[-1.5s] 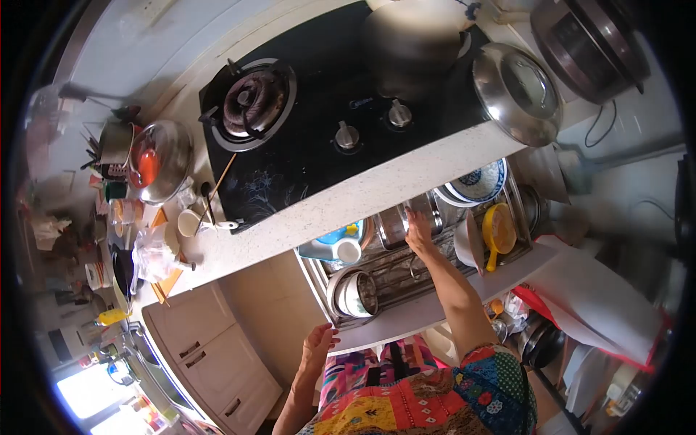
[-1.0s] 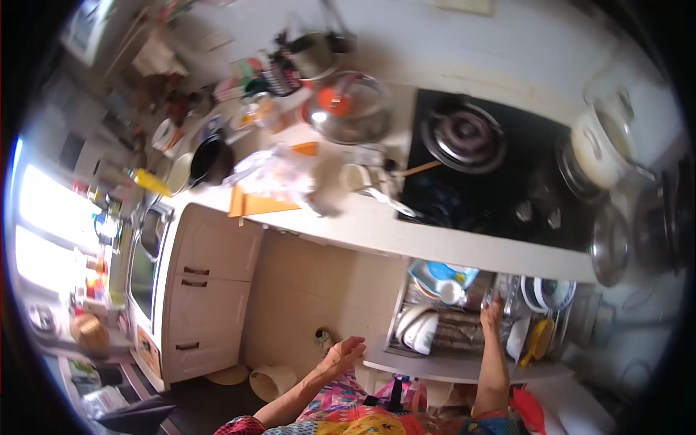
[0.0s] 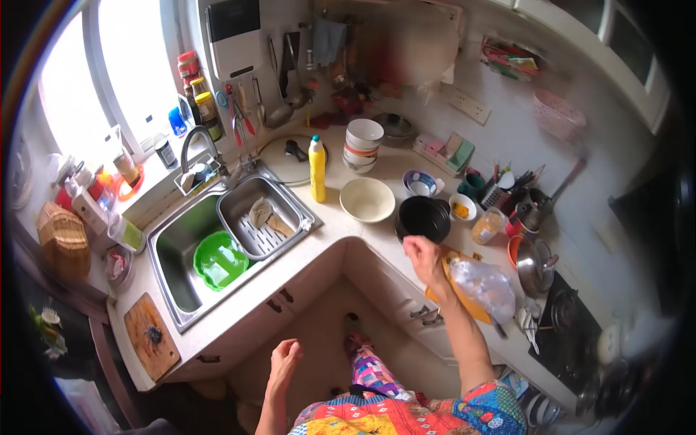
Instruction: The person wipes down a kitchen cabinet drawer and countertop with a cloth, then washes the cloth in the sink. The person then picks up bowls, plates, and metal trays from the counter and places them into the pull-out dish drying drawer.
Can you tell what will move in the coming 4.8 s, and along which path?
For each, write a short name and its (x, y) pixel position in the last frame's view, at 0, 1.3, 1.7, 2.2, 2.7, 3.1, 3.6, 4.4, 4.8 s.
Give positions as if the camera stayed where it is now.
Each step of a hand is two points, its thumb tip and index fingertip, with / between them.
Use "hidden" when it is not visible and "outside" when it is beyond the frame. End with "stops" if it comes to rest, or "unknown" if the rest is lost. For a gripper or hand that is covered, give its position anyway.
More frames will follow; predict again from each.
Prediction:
large cream bowl: (367, 200) (268, 189) (202, 181) (186, 190) (183, 188) (223, 175) (374, 316) outside (559, 433)
left hand: (298, 344)/(298, 341) (229, 262)/(234, 263) (192, 238)/(187, 233) (183, 207)/(180, 192) (177, 228)/(168, 216) (197, 271)/(197, 265) (300, 306)/(322, 299) (513, 411)/(503, 404) (519, 395)/(511, 389)
right hand: (407, 246)/(408, 242) (294, 179)/(293, 175) (233, 173)/(220, 156) (215, 180)/(197, 167) (216, 180)/(199, 167) (247, 183)/(248, 177) (393, 327)/(395, 333) outside outside

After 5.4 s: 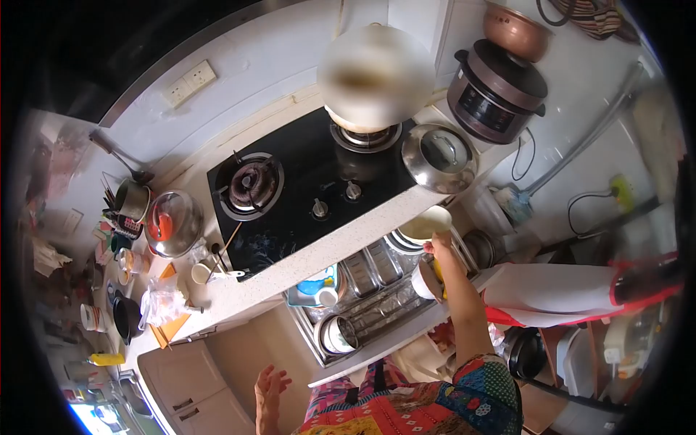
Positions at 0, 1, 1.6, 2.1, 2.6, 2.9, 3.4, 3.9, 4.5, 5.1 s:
white floral bowl with dark rim: (86, 316) (86, 316) (86, 316) (86, 317) (69, 348) (89, 380) outside outside stops
plain white bowl: (93, 320) (93, 320) (93, 320) (93, 320) (93, 320) (93, 320) (91, 316) (72, 339) (79, 392) hidden
left hand: (276, 374)/(273, 367) outside outside (113, 404)/(114, 403) (72, 374)/(78, 369) (93, 387)/(94, 383) unknown
right hand: (434, 228)/(432, 231) (273, 349)/(276, 351) (97, 348)/(105, 349) (87, 313)/(91, 313) (67, 339)/(70, 341) (70, 344)/(75, 341) (93, 313)/(95, 310) (69, 328)/(68, 325) unknown

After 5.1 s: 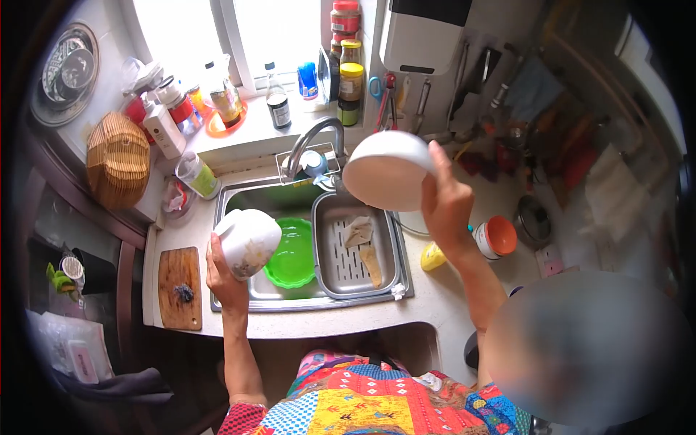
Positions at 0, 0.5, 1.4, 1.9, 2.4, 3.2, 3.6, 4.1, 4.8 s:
white floral bowl with dark rim: (247, 243) (219, 223) (283, 285) outside outside outside outside outside outside
plain white bowl: (389, 171) (374, 212) (379, 421) outside outside outside outside stops
left hand: (240, 257)/(214, 235) (217, 233)/(189, 213) (283, 289)/(292, 277) outside outside outside outside outside outside
right hand: (430, 176)/(433, 150) (392, 221)/(390, 216) outside outside outside outside outside outside outside

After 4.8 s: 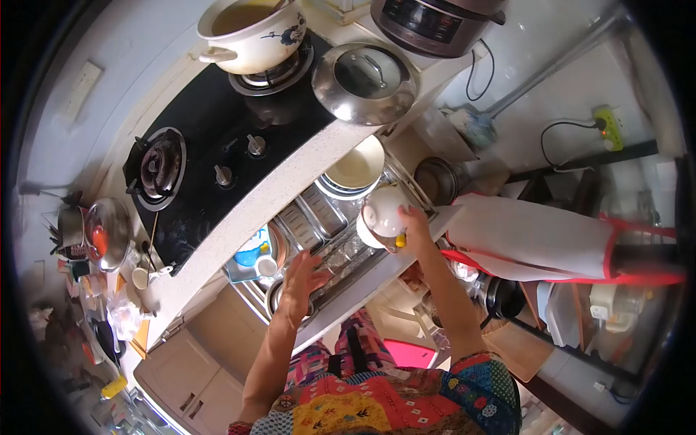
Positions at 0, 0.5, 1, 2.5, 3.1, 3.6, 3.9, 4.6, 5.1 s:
orange striped bowl: (89, 355) (89, 355) (89, 355) (92, 346) (102, 382) (149, 418) outside outside outside
white bowl with orange flower: hidden hidden hidden (88, 390) (88, 390) (91, 361) (92, 358) (104, 422) hidden
left hand: (305, 257)/(307, 252) (255, 328)/(261, 324) (222, 385)/(226, 377) (159, 430)/(161, 427) (113, 404)/(116, 395) (151, 424)/(150, 421) outside outside outside
right hand: (399, 208)/(395, 208) (380, 211)/(381, 212) (404, 201)/(404, 196) (89, 341)/(91, 341) (97, 377)/(98, 376) (90, 351)/(97, 347) (95, 345)/(97, 347) unknown

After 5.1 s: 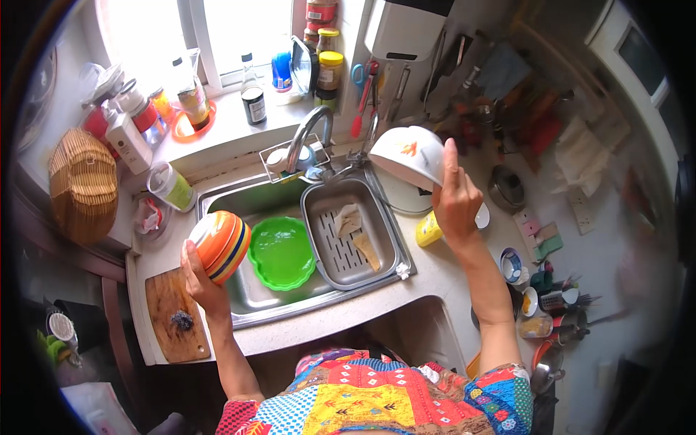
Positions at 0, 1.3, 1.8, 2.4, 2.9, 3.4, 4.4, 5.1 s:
orange striped bowl: (220, 246) (262, 270) outside outside outside outside outside outside
white bowl with orange flower: (409, 157) (406, 349) outside outside outside outside stops
left hand: (211, 258)/(189, 243) (255, 274)/(248, 247) (390, 424)/(392, 413) outside outside outside outside (349, 425)/(346, 417)
right hand: (445, 169)/(453, 141) (416, 356)/(414, 355) outside outside outside outside outside outside/(457, 434)

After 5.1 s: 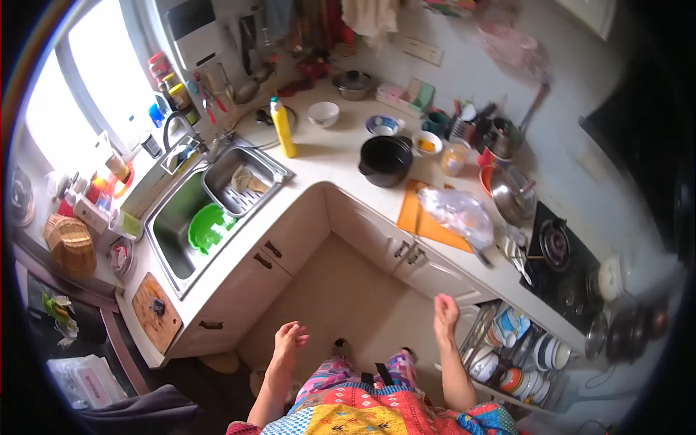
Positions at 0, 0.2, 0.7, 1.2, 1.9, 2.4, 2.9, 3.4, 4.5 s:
small white bowl with green motif: (323, 113) (323, 113) (323, 113) (320, 122) (240, 188) (153, 192) (148, 194) (139, 199) (127, 194)
blue patterned bowl: (382, 126) (382, 126) (382, 126) (382, 126) (389, 137) (380, 119) (252, 74) (200, 109) (217, 123)
left hand: (298, 327)/(299, 324) (261, 314)/(265, 312) (219, 267)/(222, 270) (277, 164)/(281, 173) (235, 197)/(236, 200) (164, 205)/(150, 190) (146, 208)/(135, 194) (140, 212)/(125, 200) (127, 208)/(113, 196)
right hand: (439, 300)/(440, 297) (372, 229)/(370, 229) (331, 114)/(332, 123) (334, 128)/(335, 135) (387, 124)/(398, 120) (381, 110)/(388, 108) (258, 62)/(257, 51) (209, 98)/(197, 86) (212, 132)/(212, 129)

